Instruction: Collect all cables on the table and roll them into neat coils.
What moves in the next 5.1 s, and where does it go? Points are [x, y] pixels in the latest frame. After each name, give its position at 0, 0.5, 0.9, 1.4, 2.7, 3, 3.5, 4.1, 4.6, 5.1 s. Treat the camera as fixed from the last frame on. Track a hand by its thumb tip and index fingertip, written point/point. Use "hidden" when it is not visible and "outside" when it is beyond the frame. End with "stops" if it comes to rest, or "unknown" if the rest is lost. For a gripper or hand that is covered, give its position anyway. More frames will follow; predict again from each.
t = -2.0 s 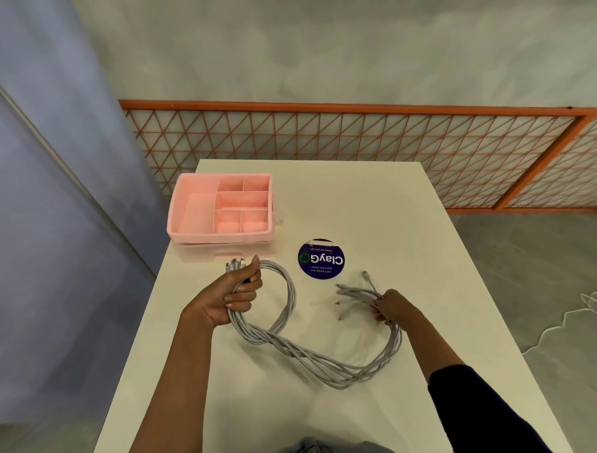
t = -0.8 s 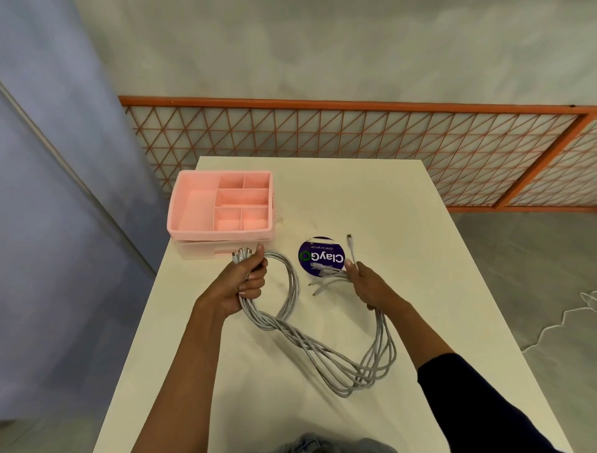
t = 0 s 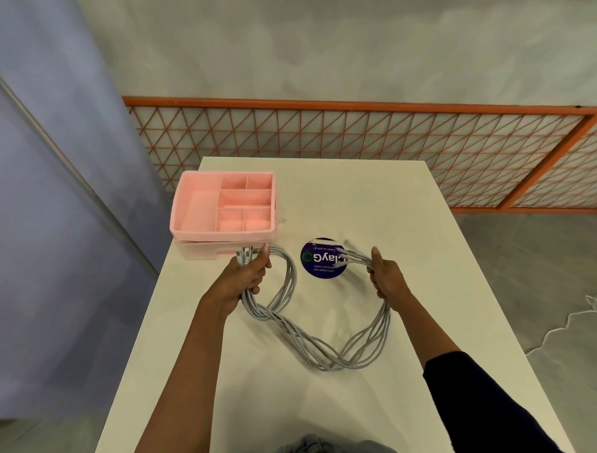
bundle of grey cables: [297, 333] [301, 329] [301, 322] [301, 321] [300, 314] [301, 315] [323, 316] [327, 312] [301, 280] [295, 276]
left hand: [269, 244]/[267, 267] [266, 236]/[269, 261] [267, 225]/[271, 250] [272, 223]/[274, 248] [296, 220]/[296, 241] [301, 221]/[299, 242] [305, 232]/[298, 247] [301, 241]/[297, 252] [289, 252]/[284, 265] [269, 261]/[264, 275]
right hand: [375, 244]/[367, 273] [373, 263]/[364, 258] [343, 251]/[341, 265] [358, 250]/[360, 269] [320, 245]/[330, 274] [307, 260]/[299, 263] [338, 221]/[304, 249] [310, 250]/[304, 241] [310, 215]/[311, 237] [364, 170]/[356, 198]

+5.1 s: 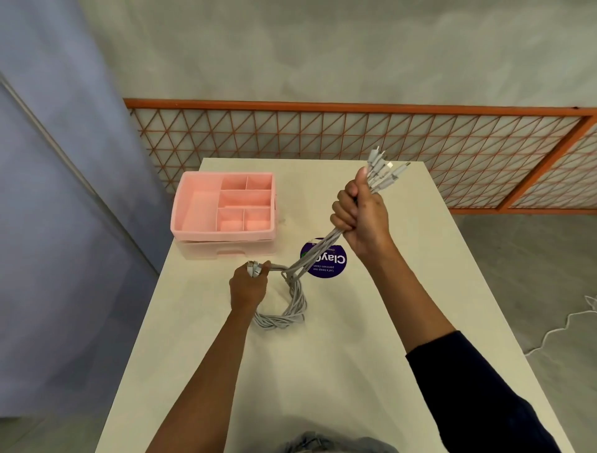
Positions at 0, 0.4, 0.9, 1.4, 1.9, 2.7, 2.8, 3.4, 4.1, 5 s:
bundle of grey cables: [295, 275] [274, 260] [283, 236] [297, 239] [289, 257] [294, 245] [295, 245] [297, 264] [299, 254] [300, 244]
left hand: [268, 260]/[264, 274] [229, 249]/[224, 261] [254, 210]/[248, 225] [270, 217]/[264, 212] [282, 210]/[268, 228] [267, 222]/[255, 238] [273, 216]/[263, 232] [279, 224]/[269, 240] [253, 234]/[273, 230] [248, 220]/[259, 216]
right hand: [362, 169]/[354, 197] [390, 191]/[379, 208] [382, 262]/[367, 263] [319, 220]/[318, 289] [294, 245]/[303, 248] [324, 235]/[324, 245] [324, 252]/[328, 259] [302, 254]/[312, 272] [309, 229]/[310, 253] [312, 222]/[312, 243]

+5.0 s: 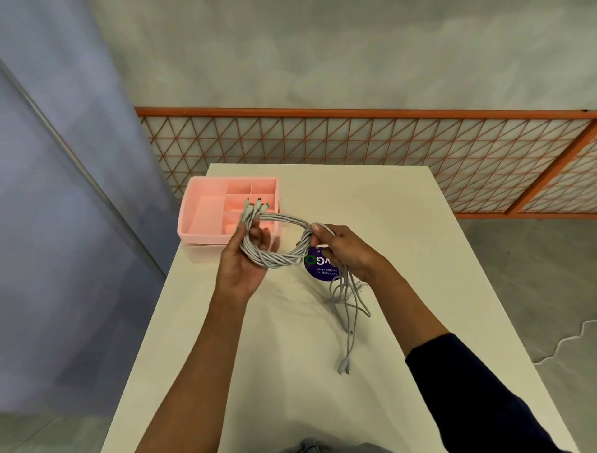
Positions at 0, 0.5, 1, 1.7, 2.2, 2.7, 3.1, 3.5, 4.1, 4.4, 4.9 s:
bundle of grey cables: [302, 247] [305, 265] [308, 267] [301, 258] [290, 254] [291, 252] [301, 252] [306, 257] [308, 263] [305, 256] [297, 248]
left hand: [251, 223]/[261, 219] [273, 218]/[282, 231] [281, 225]/[291, 238] [282, 215]/[293, 229] [267, 202]/[280, 214] [273, 200]/[285, 214] [269, 206]/[279, 221] [275, 212]/[284, 227] [283, 219]/[293, 234] [272, 218]/[284, 231] [258, 208]/[271, 219]
right hand: [313, 225]/[314, 246] [301, 238]/[324, 265] [307, 229]/[308, 253] [313, 221]/[311, 243] [287, 278]/[284, 245] [282, 260]/[295, 241] [312, 260]/[291, 241] [317, 263]/[299, 242] [314, 250]/[315, 245] [309, 228]/[303, 234] [304, 244]/[301, 232]

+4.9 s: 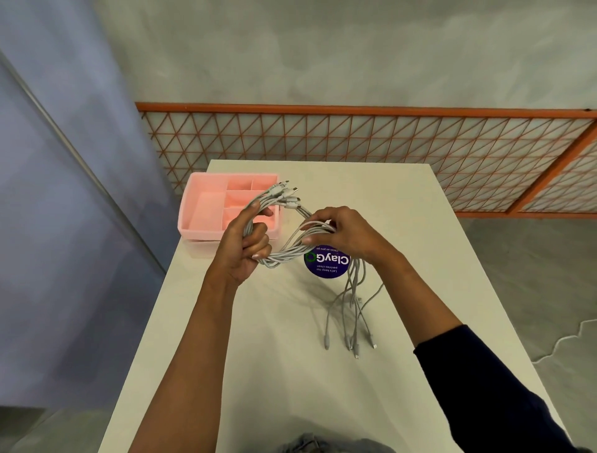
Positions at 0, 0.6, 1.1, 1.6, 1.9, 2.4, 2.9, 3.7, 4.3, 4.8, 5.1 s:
bundle of grey cables: [298, 245] [290, 244] [296, 242] [288, 243] [284, 239] [278, 223] [279, 225] [299, 256] [285, 267] [288, 289] [285, 294]
left hand: [260, 204]/[273, 215] [244, 194]/[258, 206] [245, 210]/[264, 202] [226, 207]/[250, 227] [214, 203]/[237, 224] [182, 183]/[208, 204] [192, 178]/[213, 201] [239, 185]/[241, 217] [218, 201]/[219, 233] [228, 223]/[227, 250] [228, 230]/[227, 258]
right hand: [305, 240]/[302, 228] [294, 231]/[308, 246] [303, 225]/[309, 240] [293, 233]/[302, 248] [291, 241]/[299, 255] [285, 274]/[315, 291] [318, 267]/[325, 272] [351, 252]/[351, 256] [364, 269]/[366, 263] [375, 272]/[368, 278] [383, 294]/[373, 283]

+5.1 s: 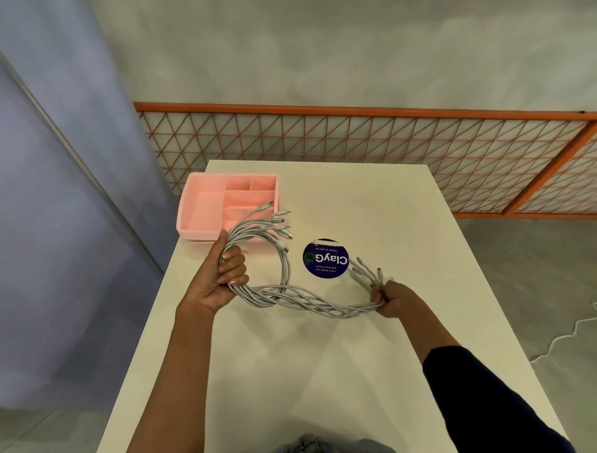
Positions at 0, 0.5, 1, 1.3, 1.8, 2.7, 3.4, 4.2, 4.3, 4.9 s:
bundle of grey cables: [285, 294] [283, 299] [283, 288] [279, 295] [285, 294] [311, 303] [309, 299] [315, 299] [317, 299] [318, 305]
left hand: [228, 230]/[226, 258] [232, 228]/[228, 257] [210, 231]/[211, 259] [206, 232]/[206, 262] [222, 230]/[220, 259] [277, 225]/[267, 251] [285, 243]/[271, 261] [293, 242]/[281, 261] [297, 244]/[283, 262] [301, 234]/[288, 256]
right hand: [381, 294]/[372, 283] [360, 264]/[356, 285] [377, 250]/[386, 265] [381, 247]/[376, 256] [375, 238]/[373, 264] [318, 251]/[313, 281] [301, 274]/[313, 221] [310, 258]/[330, 234] [309, 257]/[326, 228] [304, 265]/[309, 254]

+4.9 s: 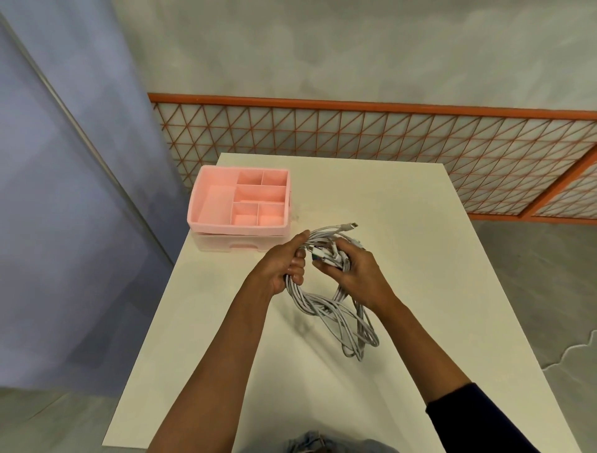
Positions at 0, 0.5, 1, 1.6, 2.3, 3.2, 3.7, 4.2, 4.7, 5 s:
bundle of grey cables: [326, 305] [320, 299] [330, 281] [309, 254] [309, 247] [314, 242] [318, 254] [318, 256] [309, 250] [313, 276]
left hand: [312, 231]/[297, 253] [294, 227]/[286, 249] [302, 236]/[298, 260] [264, 242]/[266, 268] [301, 215]/[287, 239] [306, 222]/[299, 246] [289, 236]/[277, 254] [273, 248]/[283, 240] [253, 218]/[261, 245] [280, 220]/[283, 251]
right hand: [314, 263]/[319, 252] [309, 271]/[313, 264] [307, 214]/[318, 227] [379, 177]/[377, 207] [357, 284]/[383, 303] [296, 264]/[302, 268] [330, 216]/[336, 238] [343, 226]/[351, 243] [324, 229]/[330, 252] [314, 234]/[307, 255]

